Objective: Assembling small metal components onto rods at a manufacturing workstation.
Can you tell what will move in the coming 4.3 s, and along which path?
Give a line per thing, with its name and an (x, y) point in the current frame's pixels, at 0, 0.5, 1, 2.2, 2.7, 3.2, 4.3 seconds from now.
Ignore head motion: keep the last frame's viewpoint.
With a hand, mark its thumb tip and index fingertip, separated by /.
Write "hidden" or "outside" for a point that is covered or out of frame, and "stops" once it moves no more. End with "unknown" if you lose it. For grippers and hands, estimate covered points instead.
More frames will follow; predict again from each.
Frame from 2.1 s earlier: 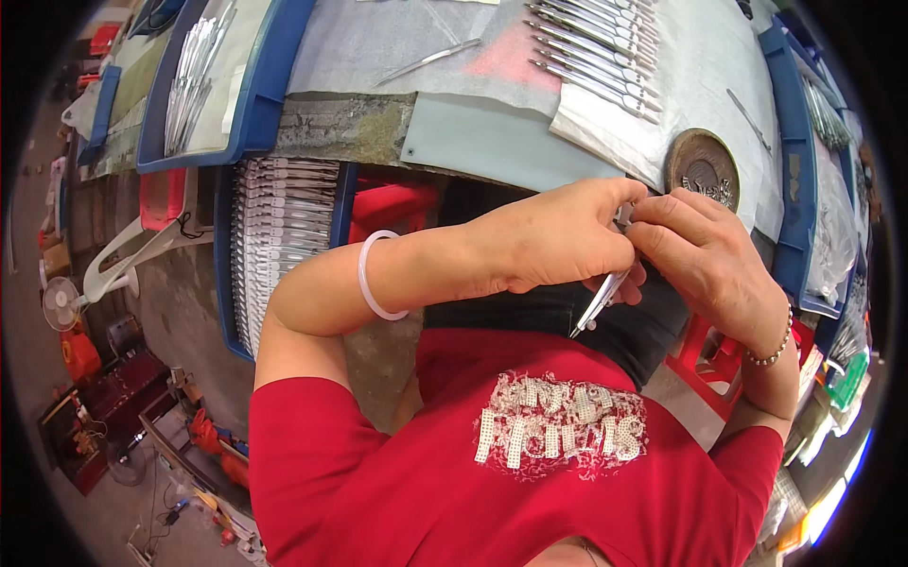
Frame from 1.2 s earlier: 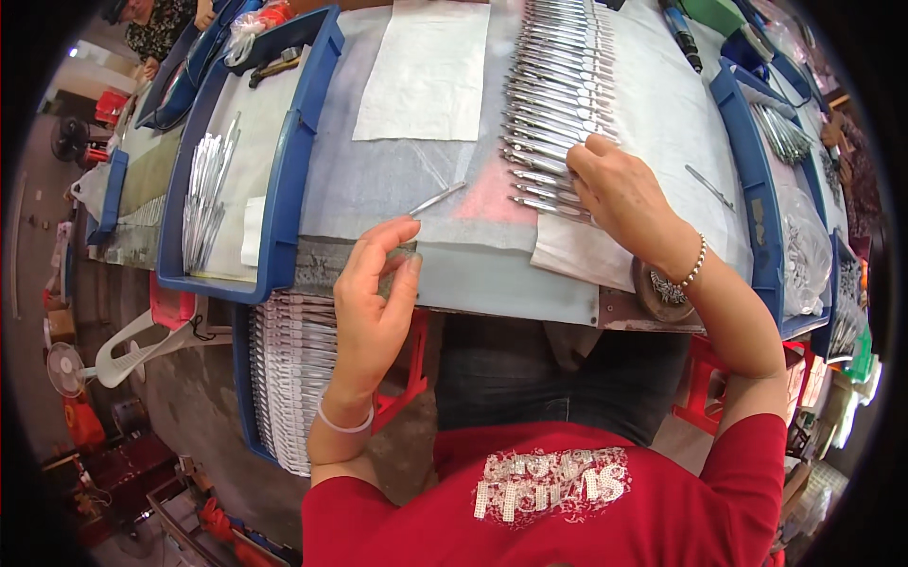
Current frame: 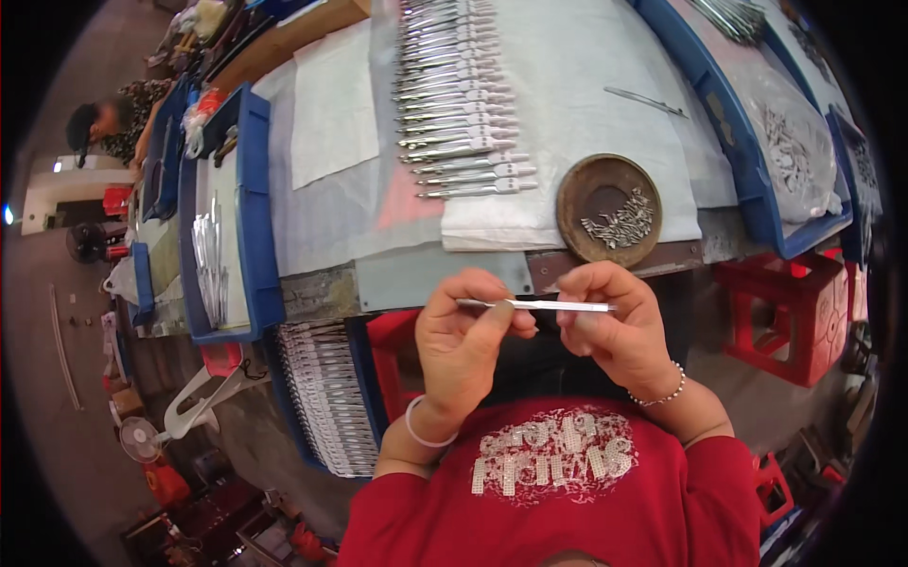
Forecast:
flat silver compass leg: (539, 305) (578, 348) (573, 357) (513, 336) (517, 360) (570, 352) (574, 371)
silver compass leg with pointed tip: (645, 101) (645, 101) (645, 101) (618, 91) (606, 287) (577, 357) (567, 389)
left hand: (504, 304)/(495, 289) (574, 379)/(575, 362) (573, 382)/(574, 375) (502, 367)/(492, 358) (522, 360)/(544, 348) (561, 361)/(566, 347) (575, 340)/(574, 345)
right hand: (579, 318)/(565, 281) (582, 332)/(583, 333) (571, 335)/(572, 339) (646, 102)/(639, 92) (648, 304)/(659, 289) (580, 351)/(580, 343) (573, 311)/(587, 322)

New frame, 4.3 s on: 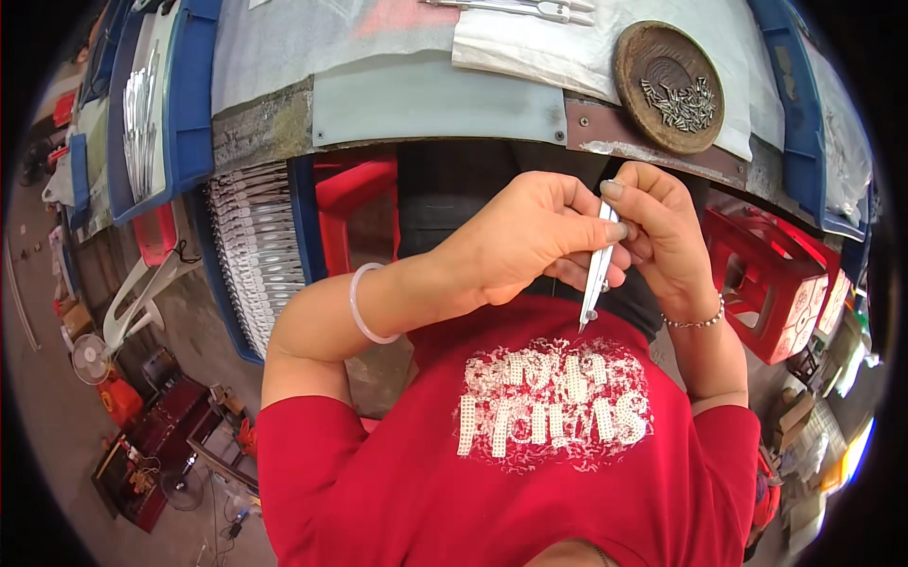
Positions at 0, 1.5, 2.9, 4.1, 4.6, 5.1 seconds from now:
flat silver compass leg: (602, 262) (636, 252) (660, 246) (611, 283) (627, 281) (641, 261)
silver compass leg with pointed tip: (592, 283) (619, 271) (642, 248) (597, 286) (616, 286) (626, 268)
left hand: (615, 220)/(609, 227) (669, 228)/(648, 229) (670, 209)/(675, 255) (626, 261)/(630, 295) (648, 256)/(648, 294) (651, 233)/(658, 269)
right hand: (611, 184)/(624, 203) (674, 188)/(673, 209) (758, 222)/(763, 209) (812, 165)/(814, 160) (831, 155)/(836, 148) (838, 193)/(834, 179)

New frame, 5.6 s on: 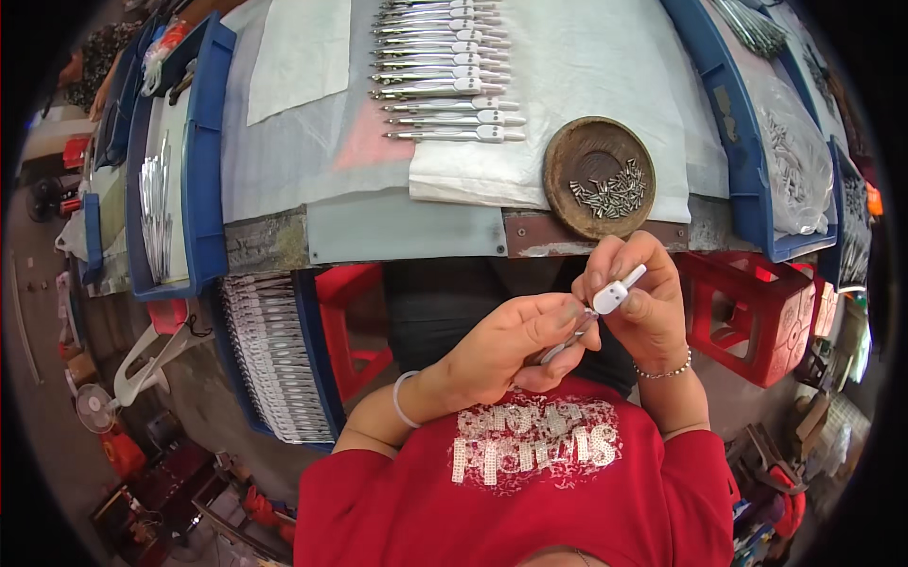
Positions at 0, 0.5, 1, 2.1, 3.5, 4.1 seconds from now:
flat silver compass leg: (566, 342) (557, 344) (547, 349) (540, 351) (537, 285) (527, 299)
silver compass leg with pointed tip: (559, 349) (550, 352) (539, 357) (532, 365) (529, 299) (518, 309)
white plastic compass head: (614, 293) (587, 305) (572, 321) (562, 312) (558, 240) (548, 255)
left hand: (566, 306)/(587, 341) (558, 304)/(584, 344) (560, 314)/(586, 339) (544, 295)/(571, 325) (532, 236)/(569, 265) (522, 249)/(560, 279)
right hand: (631, 303)/(622, 272) (610, 296)/(590, 273) (601, 202)/(588, 234) (566, 184)/(554, 211) (664, 148)/(656, 140) (609, 180)/(616, 175)

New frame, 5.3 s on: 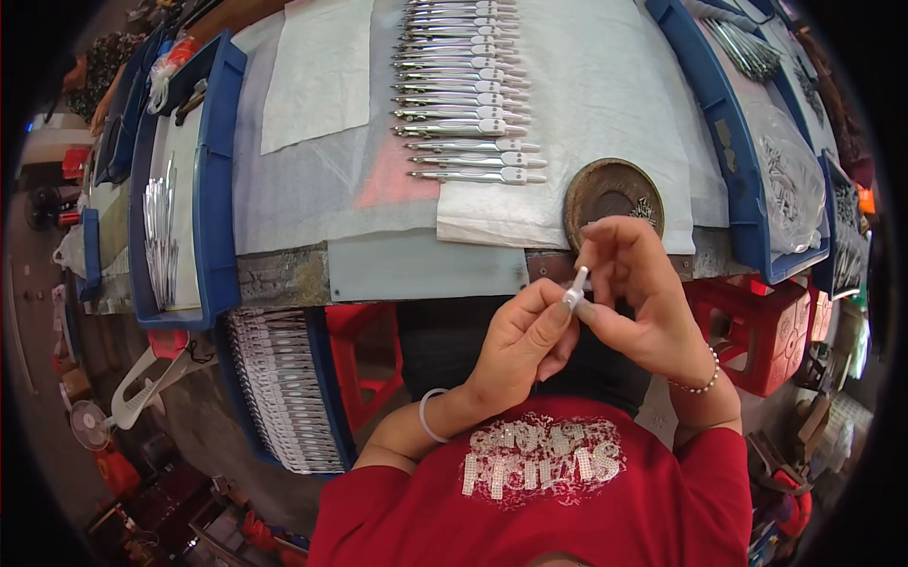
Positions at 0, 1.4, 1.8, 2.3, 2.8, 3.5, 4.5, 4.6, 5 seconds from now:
flat silver compass leg: (558, 326) (568, 361) (557, 372) (506, 348) (521, 343) (517, 341) (534, 349) (534, 347) (542, 345)
silver compass leg with pointed tip: hidden hidden hidden hidden hidden (512, 350) (527, 357) (527, 356) (536, 353)
white plastic compass head: (575, 293) (587, 321) (577, 333) (504, 312) (529, 305) (531, 302) (551, 309) stops
small metal screw: hidden hidden hidden hidden hidden hidden (627, 219) (627, 218) (568, 314)
left hand: (559, 302)/(577, 315) (573, 341)/(595, 336) (557, 330)/(583, 337) (474, 311)/(518, 324) (511, 310)/(543, 319) (511, 306)/(543, 319) (531, 303)/(566, 320) (531, 303)/(566, 319) (536, 298)/(565, 311)
right hand: (588, 305)/(587, 258) (579, 336)/(573, 335) (575, 334)/(566, 318) outside (530, 509)/(522, 496) (626, 223)/(631, 214) (643, 211)/(648, 210) (642, 218)/(644, 214) (582, 318)/(576, 304)

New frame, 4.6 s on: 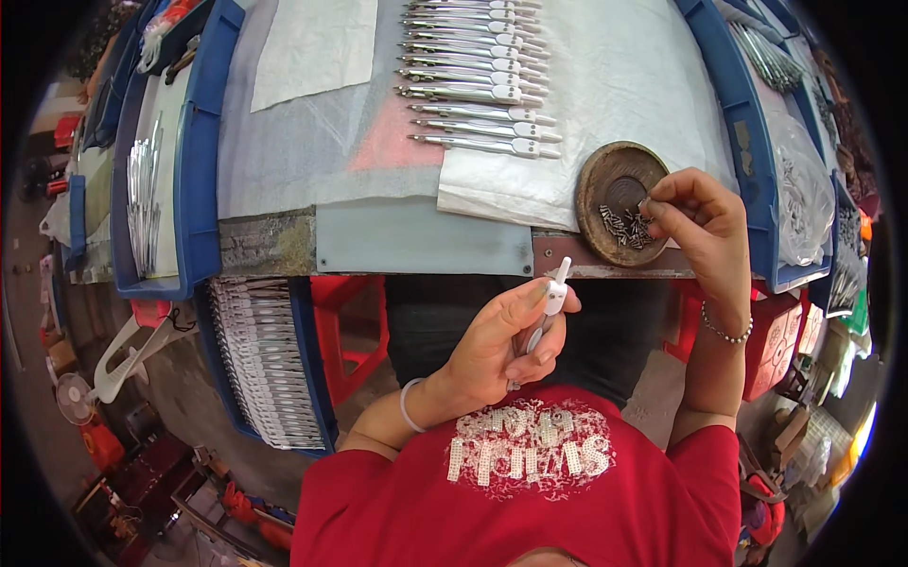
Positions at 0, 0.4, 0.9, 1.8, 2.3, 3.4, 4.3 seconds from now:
flat silver compass leg: (536, 335) (544, 332) (548, 333) (560, 367) (538, 360) (448, 106) hidden
silver compass leg with pointed tip: (528, 343) (537, 341) (542, 342) (552, 373) (529, 368) (441, 108) hidden
white plastic compass head: (558, 293) (564, 292) (569, 292) (585, 340) (560, 336) (508, 109) hidden
small metal screw: (643, 207) (576, 302) hidden hidden hidden hidden hidden
left hand: (536, 287)/(571, 307) (542, 281)/(570, 298) (556, 293)/(566, 305) (572, 320)/(591, 351) (554, 307)/(580, 312) (367, 315)/(358, 272) (154, 129)/(157, 124)
right hand: (658, 209)/(661, 205) (591, 307)/(585, 292) (584, 304)/(587, 259) (615, 240)/(611, 240) (590, 343)/(571, 319) (527, 125)/(527, 113) (522, 278)/(515, 276)

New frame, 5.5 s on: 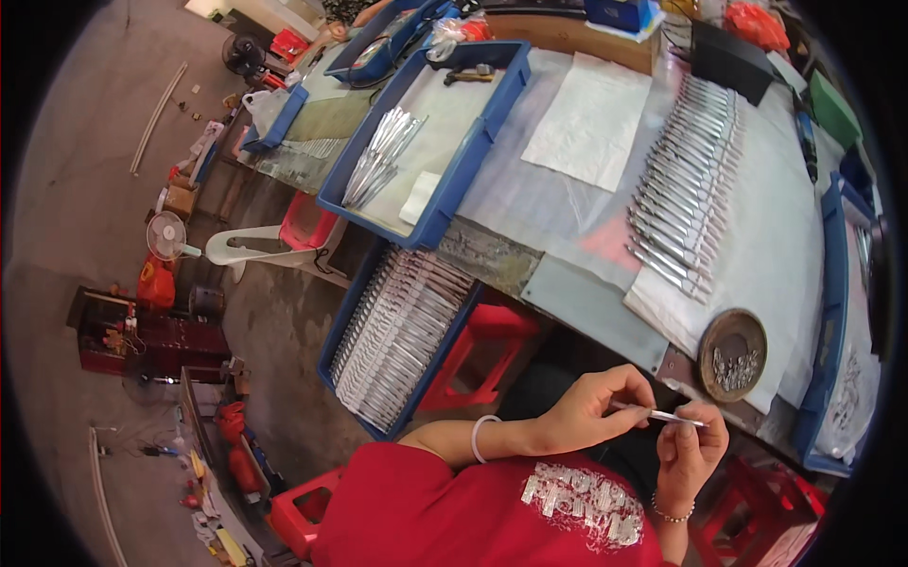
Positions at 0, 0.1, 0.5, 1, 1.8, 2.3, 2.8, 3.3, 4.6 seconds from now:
flat silver compass leg: (661, 415) (641, 428) (642, 442) (650, 450) (668, 449) (686, 449) (695, 441) (655, 403) (614, 376)
left hand: (641, 412)/(648, 398) (643, 431)/(650, 417) (639, 445)/(636, 443) (644, 454)/(642, 452) (664, 451)/(661, 449) (681, 458)/(678, 452) (692, 446)/(688, 442) (641, 397)/(645, 388) (621, 381)/(635, 373)
right hand: (682, 421)/(681, 413) (669, 422)/(668, 421) (658, 426)/(654, 427) (664, 430)/(658, 432) (683, 425)/(676, 429) (702, 427)/(691, 429) (712, 417)/(703, 421) (814, 404)/(820, 385) unknown

